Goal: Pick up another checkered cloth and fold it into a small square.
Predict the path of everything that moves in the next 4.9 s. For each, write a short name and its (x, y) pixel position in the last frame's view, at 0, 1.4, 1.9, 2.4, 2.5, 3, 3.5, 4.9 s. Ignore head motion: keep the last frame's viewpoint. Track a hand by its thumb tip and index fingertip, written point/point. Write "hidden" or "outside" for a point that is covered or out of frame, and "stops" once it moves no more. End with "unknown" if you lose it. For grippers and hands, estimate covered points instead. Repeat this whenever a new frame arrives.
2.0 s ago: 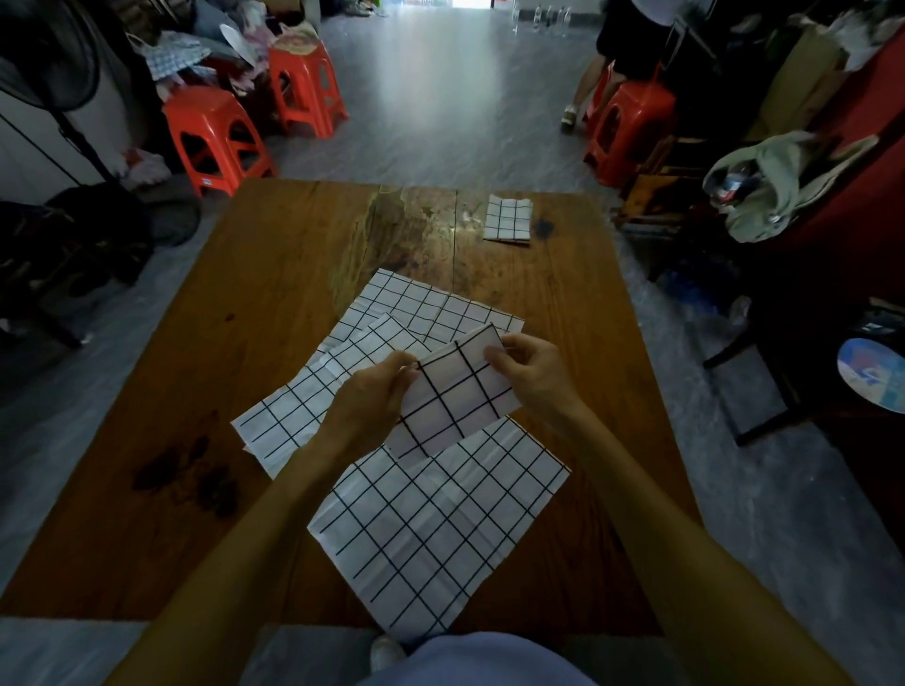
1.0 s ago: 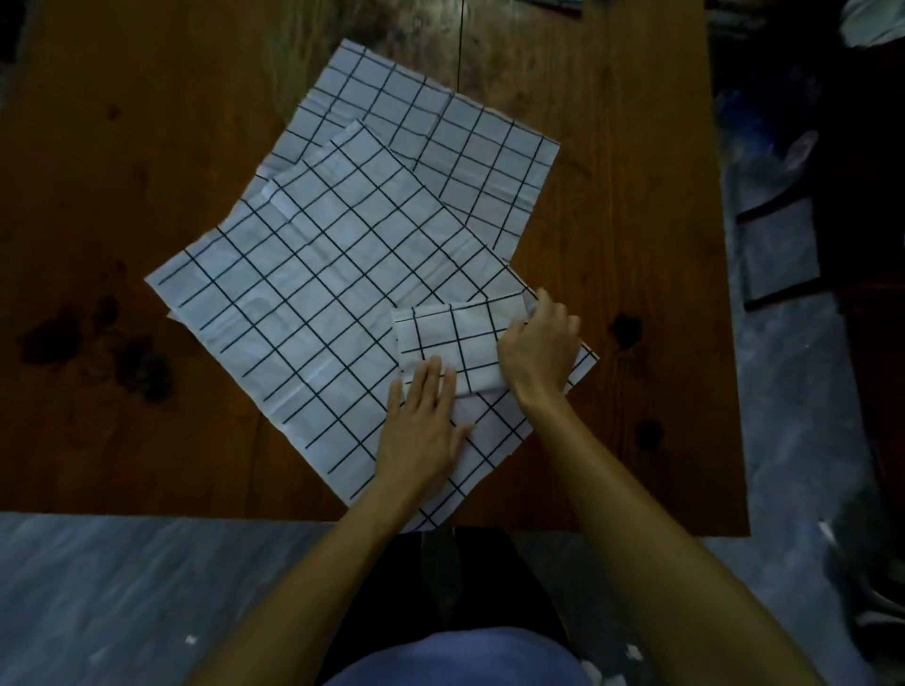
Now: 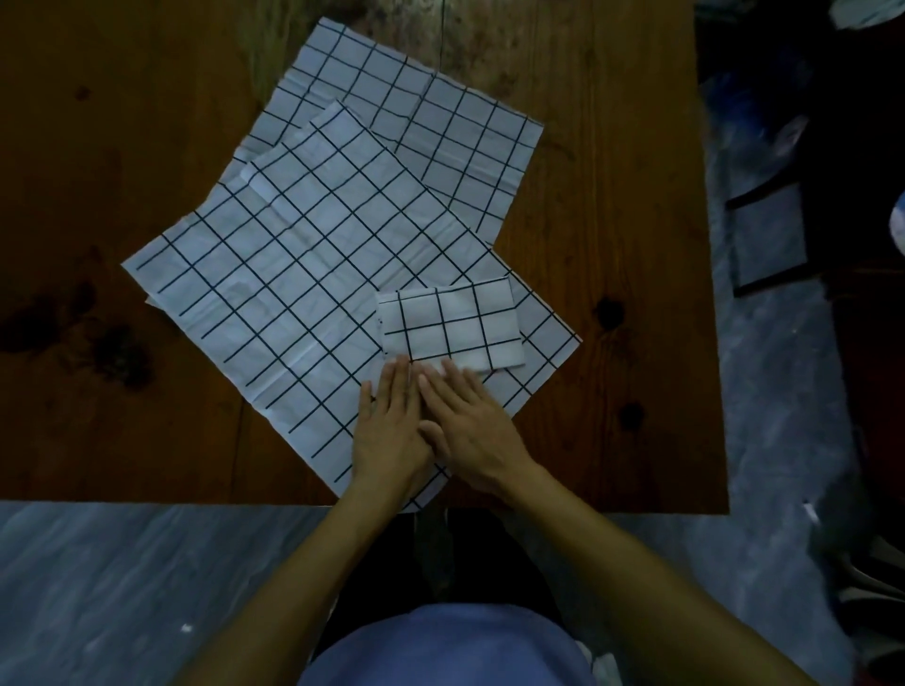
small folded white checkered cloth: (451, 328) (454, 325) (454, 325) (471, 327) (471, 336) (472, 333) (501, 281) (894, 457)
left hand: (438, 410)/(411, 357) (459, 409)/(433, 356) (441, 387)/(421, 344) (501, 294)/(489, 258) (503, 289)/(488, 265) (503, 280)/(490, 273) (481, 183)/(483, 180) outside
right hand: (420, 414)/(425, 368) (445, 400)/(445, 360) (510, 369)/(513, 342) (517, 349)/(531, 320) (519, 349)/(532, 320) (517, 341)/(533, 312) (550, 237)/(540, 237) outside

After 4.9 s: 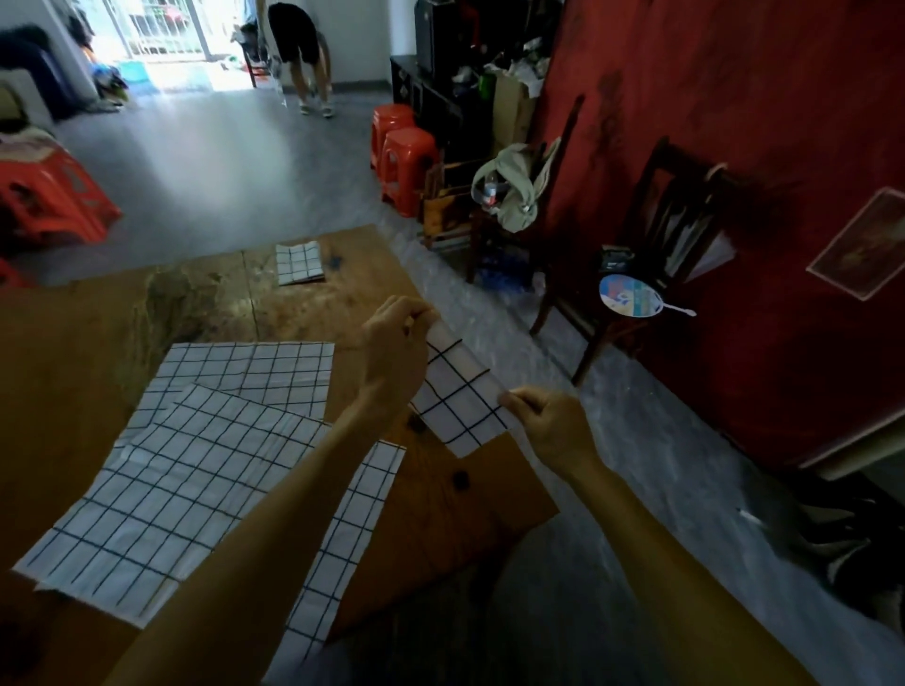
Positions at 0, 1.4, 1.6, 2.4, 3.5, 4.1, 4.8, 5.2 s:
small folded white checkered cloth: (458, 395) (707, 272) (670, 245) (555, 175) (368, 139) (286, 128) (221, 201) (221, 253)
left hand: (426, 310)/(430, 313) (689, 256)/(686, 268) (650, 226)/(649, 241) (541, 163)/(533, 167) (351, 139)/(345, 139) (279, 135)/(269, 139) (228, 215)/(221, 216) (236, 263)/(231, 272)
right hand: (499, 398)/(502, 411) (738, 262)/(733, 259) (693, 233)/(691, 232) (560, 159)/(557, 155) (366, 126)/(358, 122) (272, 124)/(266, 123) (194, 200)/(186, 210) (196, 259)/(190, 272)

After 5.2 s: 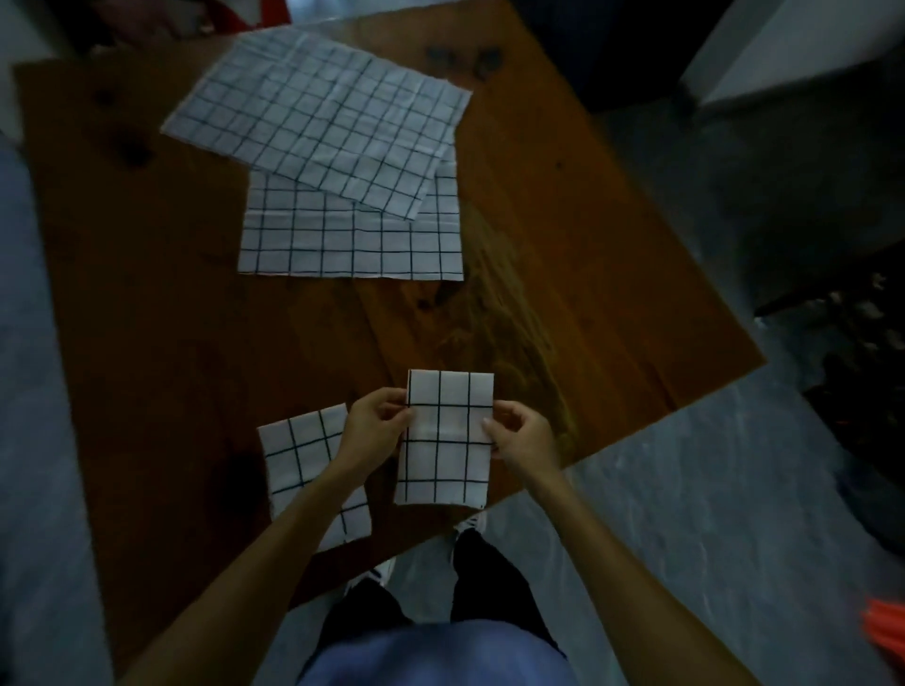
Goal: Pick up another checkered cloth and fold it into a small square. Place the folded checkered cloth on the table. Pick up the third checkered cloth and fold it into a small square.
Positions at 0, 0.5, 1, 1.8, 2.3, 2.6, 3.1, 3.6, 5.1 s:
left hand: (408, 408)/(413, 391) (384, 369)/(378, 365) outside outside outside outside outside outside outside
right hand: (484, 418)/(491, 401) (467, 358)/(465, 343) (54, 482)/(42, 444) outside outside outside outside outside outside

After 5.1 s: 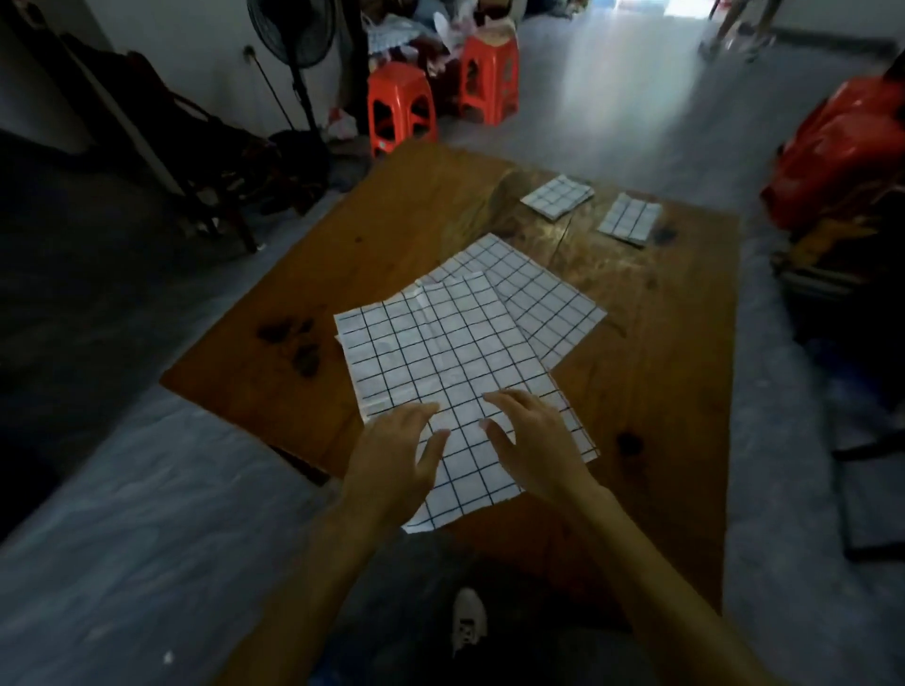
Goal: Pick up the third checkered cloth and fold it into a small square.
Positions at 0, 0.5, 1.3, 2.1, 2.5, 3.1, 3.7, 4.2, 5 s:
white checkered cloth: (450, 389) (450, 389) (446, 374) (477, 328) (506, 304) (513, 324) (528, 301) (528, 315) (524, 342)
left hand: (451, 428)/(438, 402) (438, 548)/(435, 497) (417, 466)/(421, 446) (357, 222)/(361, 225) (433, 160)/(435, 159) (486, 187)/(483, 183) (476, 263)/(476, 265) (506, 249)/(496, 254) (525, 262)/(520, 254)
right hand: (482, 418)/(482, 390) (460, 464)/(464, 448) (437, 450)/(435, 445) (599, 283)/(608, 287) (637, 198)/(641, 196) (613, 212)/(615, 210) (598, 296)/(597, 289) (595, 289)/(588, 280) (533, 260)/(539, 252)

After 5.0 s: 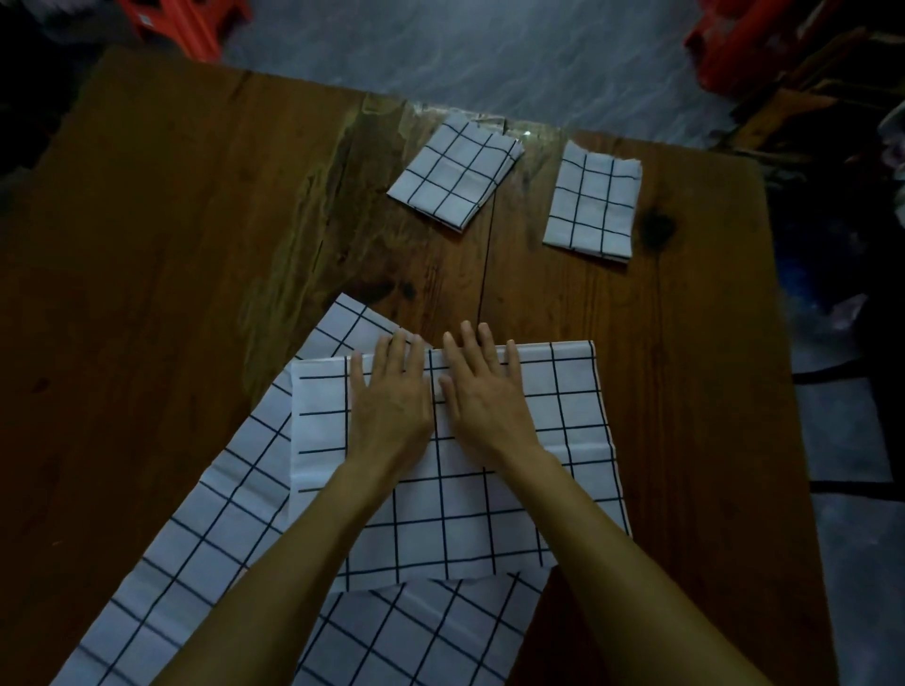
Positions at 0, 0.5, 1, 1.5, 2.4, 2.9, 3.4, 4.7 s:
white checkered cloth: (452, 464) (451, 467) (406, 557) outside outside outside outside outside
left hand: (426, 378)/(413, 339) (421, 356)/(426, 355) (369, 450)/(371, 439) outside (309, 607)/(319, 547) (286, 629)/(243, 561) (328, 624)/(288, 552) (385, 622)/(366, 549)
right hand: (442, 373)/(449, 332) (443, 353)/(440, 353) (483, 434)/(484, 424) outside (407, 592)/(414, 546) (465, 591)/(489, 523) (441, 592)/(454, 532) (434, 592)/(444, 529)

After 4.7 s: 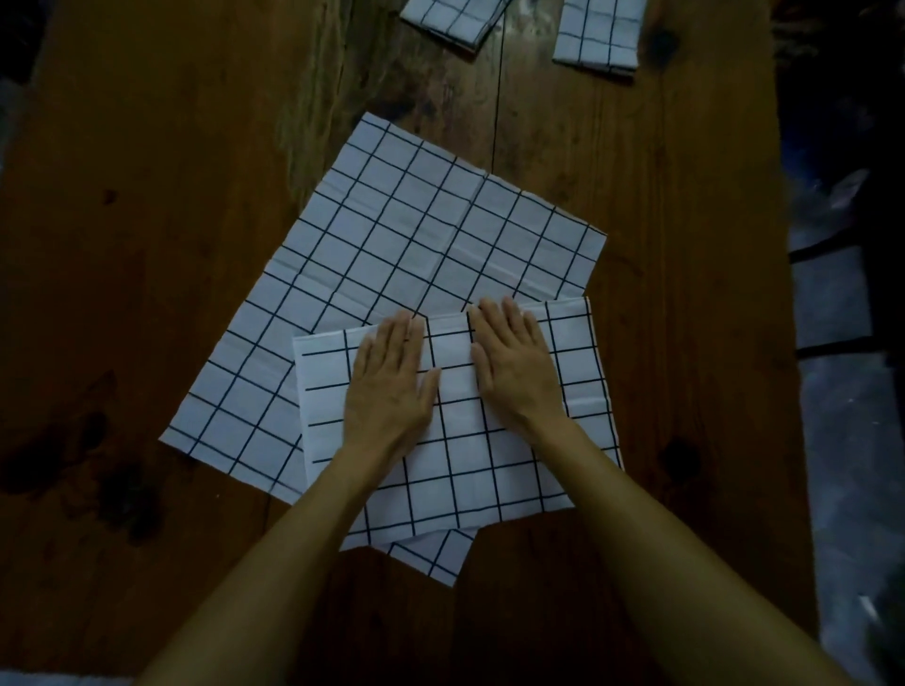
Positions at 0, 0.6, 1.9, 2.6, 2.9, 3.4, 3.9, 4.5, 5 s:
white checkered cloth: (455, 424) (449, 428) outside outside (758, 587) outside (866, 648) (731, 589) (641, 503)
left hand: (434, 368)/(413, 318) (425, 325)/(430, 324) outside/(372, 614) (648, 610)/(611, 519) (520, 535)/(516, 509) outside/(806, 539) (423, 512)/(431, 499) (598, 436)/(593, 420) (635, 427)/(642, 399)
right hand: (472, 345)/(476, 306) (446, 320)/(450, 320) (431, 646)/(393, 644) outside outside (899, 577)/(900, 560) unknown

